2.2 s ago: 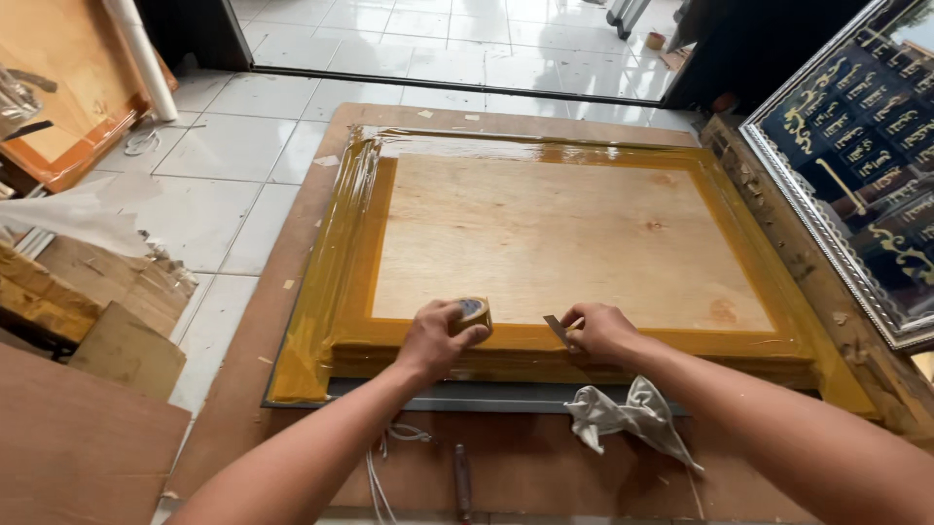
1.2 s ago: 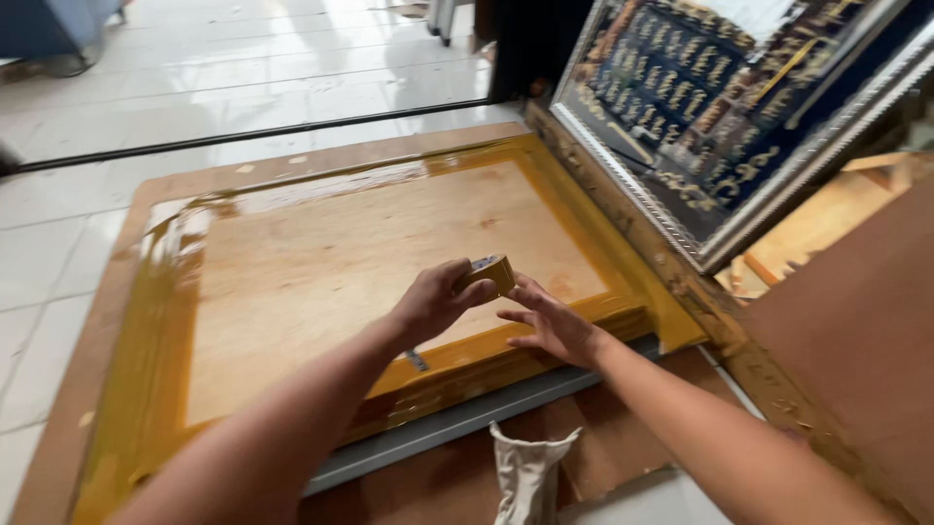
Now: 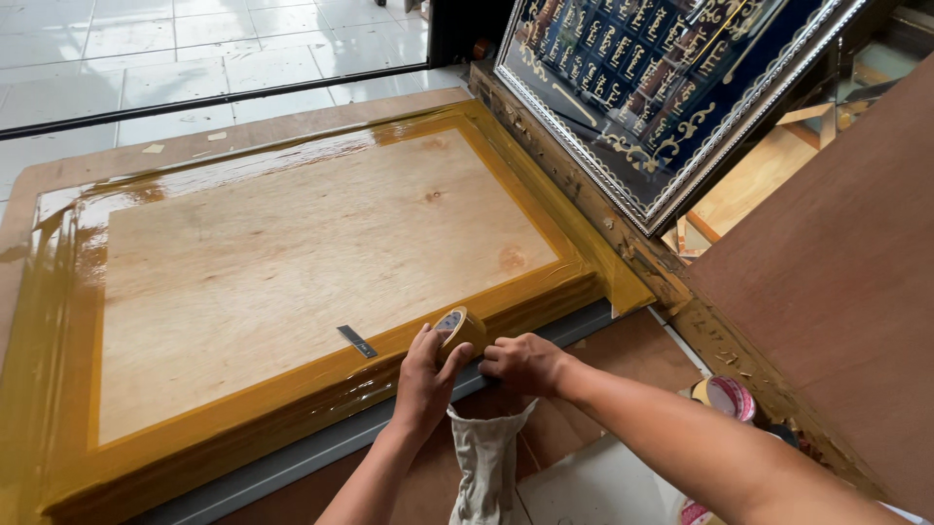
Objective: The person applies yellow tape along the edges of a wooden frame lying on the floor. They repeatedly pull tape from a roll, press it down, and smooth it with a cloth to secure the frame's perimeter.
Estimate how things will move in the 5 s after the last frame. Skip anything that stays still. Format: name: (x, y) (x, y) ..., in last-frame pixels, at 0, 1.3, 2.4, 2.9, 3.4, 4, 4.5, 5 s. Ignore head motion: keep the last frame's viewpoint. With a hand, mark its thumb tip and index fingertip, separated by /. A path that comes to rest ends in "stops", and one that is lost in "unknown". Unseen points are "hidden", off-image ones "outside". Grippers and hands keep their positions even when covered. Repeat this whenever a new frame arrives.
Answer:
yellow tape roll: (460, 332) (377, 327) (525, 335) (500, 348) (508, 341) stops
left hand: (467, 345)/(457, 337) (387, 362)/(385, 352) (538, 346)/(514, 326) (522, 364)/(504, 336) (529, 360)/(514, 335) (525, 357)/(509, 330) stops
right hand: (501, 374)/(491, 370) (415, 324)/(404, 295) (551, 304)/(551, 305) (637, 305)/(635, 314) (639, 303)/(637, 316) (632, 303)/(631, 313) (630, 304)/(636, 309) (637, 310)/(644, 316)

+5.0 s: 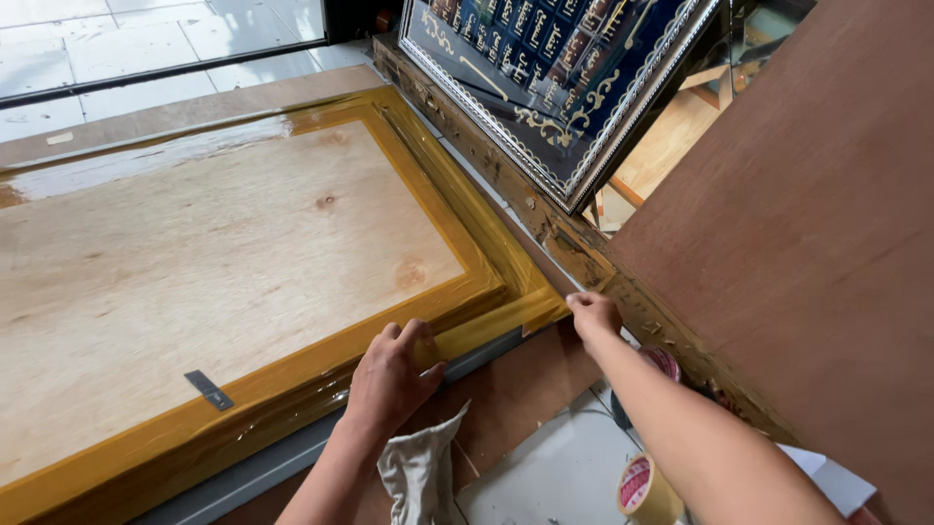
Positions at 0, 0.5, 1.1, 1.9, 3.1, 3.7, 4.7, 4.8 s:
yellow tape roll: (420, 353) (431, 357) (431, 351) (432, 351) (412, 356) (375, 377) (140, 511) (157, 498)
white cloth: (422, 470) (421, 488) (578, 375) (521, 310) (517, 311) (527, 301) (478, 355) (480, 342)
left hand: (441, 371)/(428, 342) (439, 362)/(429, 335) (441, 362)/(430, 337) (444, 364)/(429, 338) (434, 367)/(415, 348) (391, 405)/(385, 357) (172, 524)/(156, 485) (184, 516)/(169, 481)
right hand: (564, 295)/(572, 300) (451, 474)/(435, 458) (574, 306)/(579, 312) (529, 322)/(528, 317) (524, 328)/(517, 328) (532, 321)/(525, 311) (472, 349)/(469, 325) (469, 350)/(466, 324)

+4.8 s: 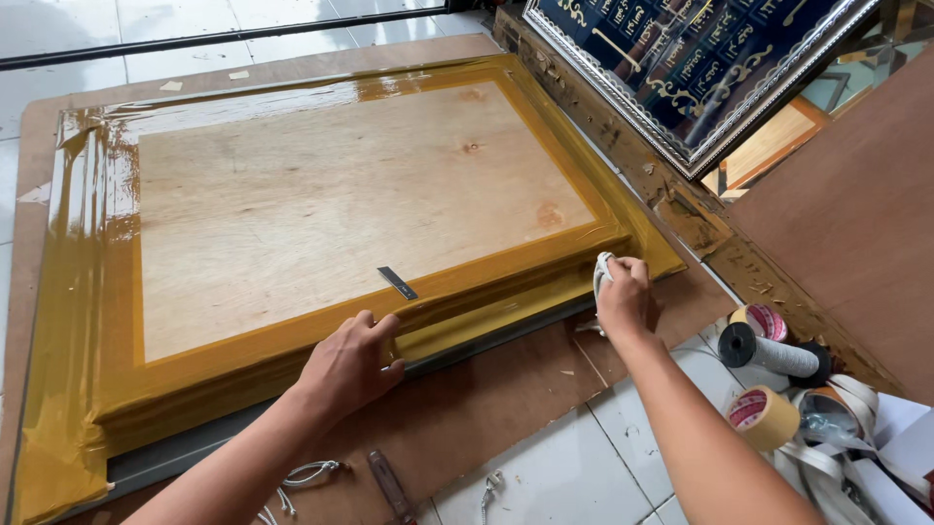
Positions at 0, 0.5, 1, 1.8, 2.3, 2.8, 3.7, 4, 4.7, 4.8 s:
yellow tape roll: (382, 351) (398, 352) (397, 348) (215, 400) (28, 478) (19, 488) (142, 490) stops
white cloth: (601, 286) (487, 328) (617, 258) (526, 338) (315, 456) (344, 465) (528, 357) (492, 382) (549, 290) (545, 288)
left hand: (402, 369)/(389, 341) (411, 367)/(398, 340) (409, 368)/(396, 341) (198, 422)/(228, 363) (3, 500)/(24, 444) (11, 507)/(17, 449) (168, 496)/(158, 463) (170, 497)/(168, 454) (193, 479)/(170, 443) (193, 478)/(172, 443)
right hand: (611, 281)/(605, 262) (433, 376)/(435, 340) (613, 263)/(620, 262) (455, 339)/(468, 338) (306, 399)/(308, 427) (337, 389)/(355, 408) (514, 303)/(517, 291) (417, 383)/(415, 359) (537, 299)/(545, 287) (539, 298)/(545, 286)

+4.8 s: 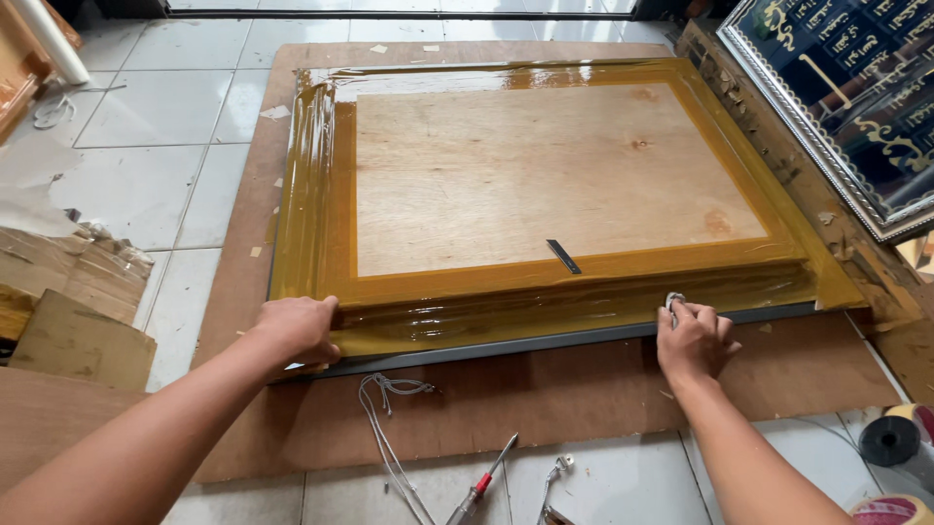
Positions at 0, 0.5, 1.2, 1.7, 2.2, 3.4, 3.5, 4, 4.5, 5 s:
yellow tape roll: (306, 347) (306, 344) (256, 350) (186, 352) (192, 357) stops
white cloth: (674, 303) (661, 303) (432, 371) (453, 381) (390, 377) (293, 407) (356, 400) (515, 370) (379, 400) (508, 425)
left hand: (337, 352)/(327, 321) (336, 353)/(325, 318) (254, 353)/(277, 312) (210, 368)/(206, 334) (218, 373)/(220, 336) (238, 368)/(241, 323) (291, 371)/(290, 312) (377, 391)/(387, 351) (332, 376)/(316, 370) (498, 354)/(494, 324)
right hand: (664, 311)/(674, 302) (658, 310)/(662, 307) (420, 335)/(419, 331) (436, 336)/(431, 327) (382, 340)/(382, 334) (275, 357)/(273, 354) (337, 345)/(333, 340) (513, 316)/(512, 312) (353, 354)/(351, 345) (548, 263)/(564, 244)

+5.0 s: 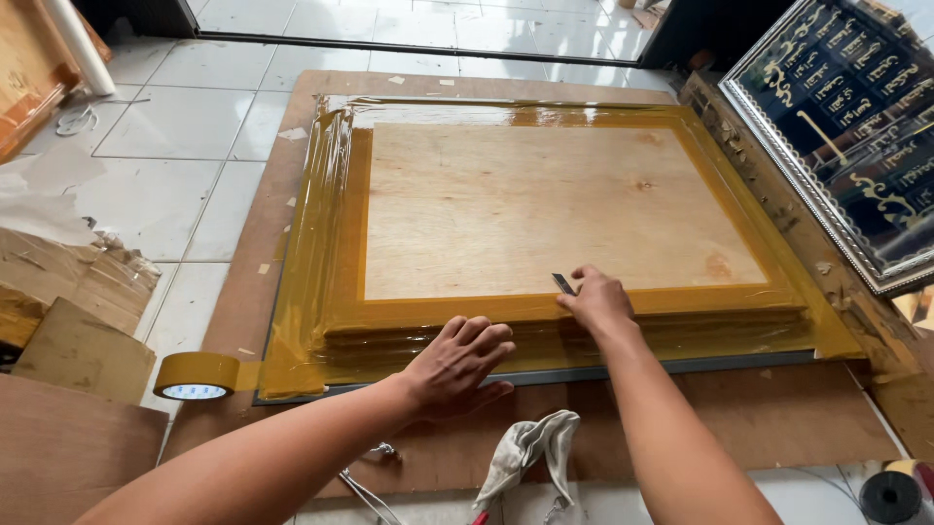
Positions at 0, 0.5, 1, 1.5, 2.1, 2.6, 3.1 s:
yellow tape roll: (197, 376) (197, 376) (221, 373) (217, 370) (218, 369) (260, 322) (432, 318)
metal cutter blade: (563, 286) (495, 273) (270, 370) (258, 375) (250, 390) (433, 276) (479, 275)
left hand: (507, 386)/(504, 355) (303, 371)/(283, 323) (194, 386)/(222, 354) (196, 383)/(228, 345) (193, 377)/(229, 342) (254, 356)/(253, 317) (430, 350)/(424, 318)
right hand: (556, 296)/(573, 278) (487, 297)/(499, 292) (270, 397)/(291, 362) (263, 392)/(273, 365) (260, 399)/(259, 383) (441, 283)/(438, 273) (478, 291)/(433, 319)

